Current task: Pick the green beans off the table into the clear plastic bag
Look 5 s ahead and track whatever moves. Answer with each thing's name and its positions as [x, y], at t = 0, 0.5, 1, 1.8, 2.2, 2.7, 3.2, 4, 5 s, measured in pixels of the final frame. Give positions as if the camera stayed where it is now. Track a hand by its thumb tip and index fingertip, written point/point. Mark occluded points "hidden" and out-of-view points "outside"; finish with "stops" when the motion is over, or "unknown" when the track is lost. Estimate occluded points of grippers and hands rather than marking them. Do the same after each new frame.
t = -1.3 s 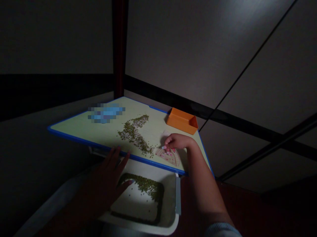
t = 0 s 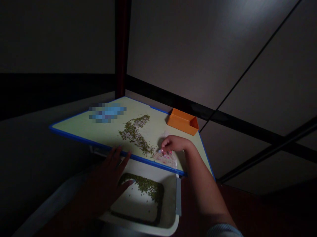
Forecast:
right hand: [160, 154]/[165, 156] [163, 154]/[166, 155] [163, 152]/[165, 154] [166, 150]/[169, 153] [164, 148]/[167, 152] [163, 153]/[167, 155] stops

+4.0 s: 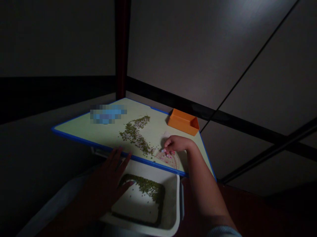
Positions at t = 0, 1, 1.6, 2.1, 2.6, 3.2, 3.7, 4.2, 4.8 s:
pink transparent protractor: [167, 159] [165, 159] [164, 159] [165, 160] [163, 158] [162, 159] [161, 159] stops
right hand: [163, 154]/[168, 156] [162, 154]/[166, 156] [159, 154]/[164, 156] [159, 155]/[165, 157] [159, 152]/[163, 155] [157, 155]/[163, 156] [156, 155]/[162, 156] [156, 152]/[161, 154] [155, 149]/[160, 153]

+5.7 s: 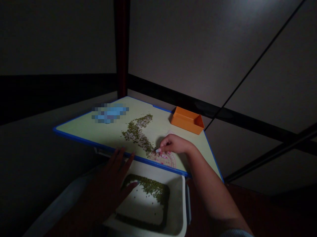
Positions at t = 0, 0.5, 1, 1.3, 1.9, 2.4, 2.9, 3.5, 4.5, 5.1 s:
left hand: [136, 181]/[134, 156] [137, 180]/[134, 155] [136, 180]/[134, 156] [137, 180]/[134, 156] [136, 181]/[134, 155] [136, 180]/[134, 155] [136, 180]/[134, 155] [135, 180]/[134, 155] [138, 176]/[130, 170] [138, 180]/[128, 169]
right hand: [157, 152]/[163, 156] [160, 149]/[164, 153] [157, 152]/[163, 155] [158, 150]/[163, 154] [156, 151]/[161, 155] [154, 149]/[158, 151] [153, 150]/[157, 151] [156, 148]/[161, 151] stops

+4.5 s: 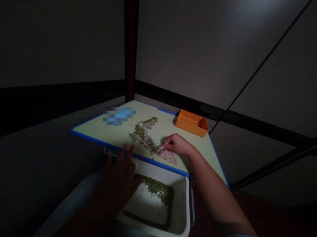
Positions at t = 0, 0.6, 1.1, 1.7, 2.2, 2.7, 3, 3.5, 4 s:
left hand: [143, 175]/[136, 169] [143, 179]/[134, 168] [143, 180]/[136, 168] [142, 181]/[137, 169] [142, 181]/[136, 168] [145, 182]/[146, 160] [144, 183]/[134, 170] [144, 184]/[137, 167] [143, 185]/[136, 170]

